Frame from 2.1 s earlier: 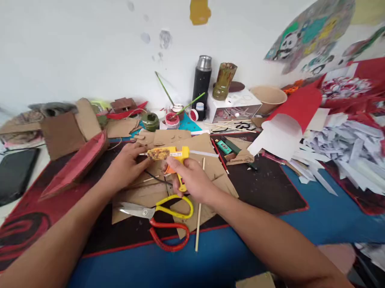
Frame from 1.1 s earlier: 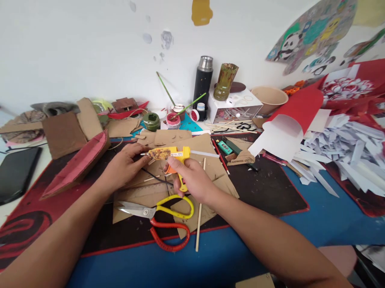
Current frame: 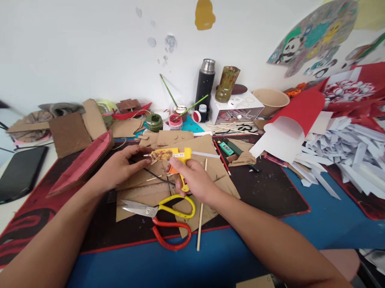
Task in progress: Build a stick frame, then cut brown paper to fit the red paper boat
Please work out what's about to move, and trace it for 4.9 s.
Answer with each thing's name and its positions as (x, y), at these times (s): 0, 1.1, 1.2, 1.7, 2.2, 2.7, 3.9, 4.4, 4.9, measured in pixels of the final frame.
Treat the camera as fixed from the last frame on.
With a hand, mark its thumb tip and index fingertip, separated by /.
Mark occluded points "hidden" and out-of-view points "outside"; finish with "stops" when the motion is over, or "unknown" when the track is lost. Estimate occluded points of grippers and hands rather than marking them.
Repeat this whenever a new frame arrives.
yellow hot glue gun: (175, 157) (183, 149) (182, 148) (181, 149) (179, 150) stops
small wooden stick frame: (154, 161) (155, 162) (155, 161) (155, 158) (161, 161) stops
left hand: (154, 159)/(153, 153) (157, 162)/(152, 162) (156, 161)/(152, 161) (155, 160)/(152, 157) (160, 165)/(157, 163) (160, 166)/(160, 165) stops
right hand: (167, 156)/(167, 172) (174, 148)/(173, 162) (173, 148)/(173, 163) (168, 152)/(175, 165) (163, 158)/(175, 168) (163, 160)/(173, 168) (164, 156)/(175, 169) (164, 160)/(173, 170) (162, 159)/(171, 170)

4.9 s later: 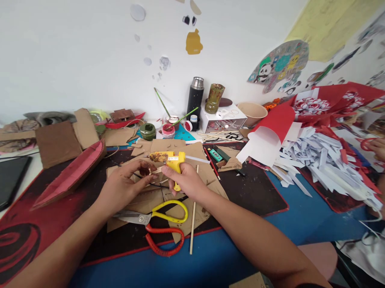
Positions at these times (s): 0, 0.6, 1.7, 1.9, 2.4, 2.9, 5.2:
yellow hot glue gun: (170, 158) (173, 158) (172, 159) (172, 159) (171, 159) (175, 156) (183, 154)
left hand: (157, 173)/(154, 173) (153, 165)/(154, 163) (155, 167)/(154, 164) (154, 169)/(153, 164) (156, 171)/(155, 168) (153, 171)/(152, 170) (165, 152)/(159, 154)
right hand: (156, 166)/(165, 176) (159, 165)/(167, 175) (159, 167)/(167, 174) (159, 166)/(167, 175) (158, 165)/(167, 176) (164, 158)/(167, 171) (179, 156)/(169, 170)

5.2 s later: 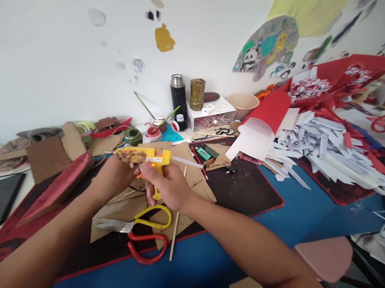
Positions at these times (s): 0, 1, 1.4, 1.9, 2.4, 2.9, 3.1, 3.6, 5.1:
yellow hot glue gun: (149, 159) (144, 168) (144, 168) (144, 168) (145, 169) (144, 168) (145, 168) (145, 168) (156, 157)
short wooden stick piece: hidden (109, 172) (109, 172) (109, 173) (108, 172) (108, 173) (109, 173) (109, 173) (150, 216)
left hand: (144, 157)/(140, 159) (108, 173)/(109, 173) (108, 173)/(109, 173) (108, 174)/(110, 173) (107, 174)/(110, 173) (107, 173)/(110, 173) (107, 174)/(110, 174) (108, 174)/(111, 174) (146, 211)/(149, 218)
right hand: (135, 163)/(139, 177) (131, 168)/(144, 184) (131, 170)/(146, 186) (130, 170)/(146, 187) (130, 171)/(147, 188) (130, 171)/(147, 188) (131, 171)/(148, 188) (132, 170)/(147, 187) (152, 154)/(145, 170)

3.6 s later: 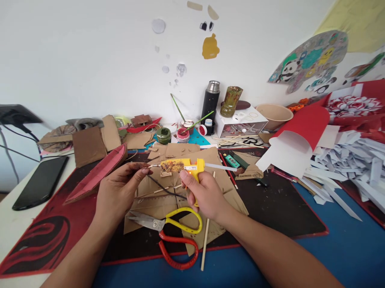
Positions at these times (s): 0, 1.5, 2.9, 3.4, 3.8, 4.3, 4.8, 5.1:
yellow hot glue gun: (186, 168) (196, 158) (187, 167) stops
short wooden stick piece: (149, 167) (190, 217) (147, 166) stops
left hand: (150, 168)/(149, 169) (187, 212)/(188, 220) (145, 169)/(146, 172) stops
right hand: (179, 168)/(184, 187) (197, 155)/(181, 169) (184, 166)/(183, 186) (182, 167)/(184, 187) (182, 168)/(184, 188) (181, 168)/(184, 188) (179, 169)/(186, 191) (181, 169)/(187, 192)

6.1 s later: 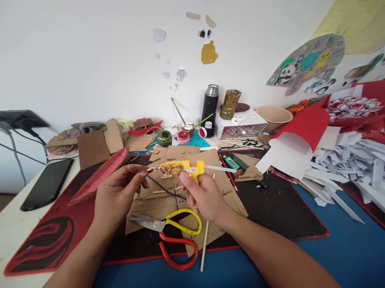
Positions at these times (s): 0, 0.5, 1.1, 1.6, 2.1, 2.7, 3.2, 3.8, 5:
yellow hot glue gun: (186, 170) (186, 170) (185, 171) (184, 171) (193, 164) stops
short wooden stick piece: (149, 170) (148, 169) (148, 169) (148, 170) (99, 153) hidden hidden hidden hidden
left hand: (147, 171)/(147, 172) (147, 170)/(146, 170) (148, 170)/(147, 170) (150, 171)/(147, 170) (100, 156)/(102, 159) (157, 166)/(155, 168) unknown
right hand: (179, 170)/(186, 191) (179, 170)/(185, 190) (178, 171)/(184, 190) (177, 171)/(183, 190) (188, 162)/(184, 180) (189, 160)/(183, 176) stops

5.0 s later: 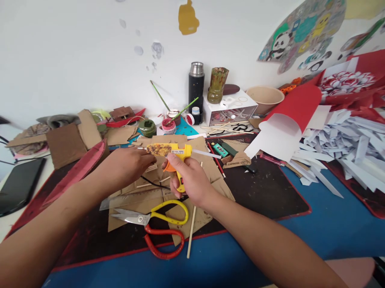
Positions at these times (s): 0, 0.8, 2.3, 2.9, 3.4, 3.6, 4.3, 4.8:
left hand: (147, 162)/(150, 168) (149, 162)/(154, 163) (153, 172)/(155, 166) (153, 170)/(154, 165) stops
right hand: (167, 150)/(163, 169) (166, 150)/(164, 169) (163, 153)/(162, 171) (162, 154)/(163, 172) (162, 155)/(163, 173) stops

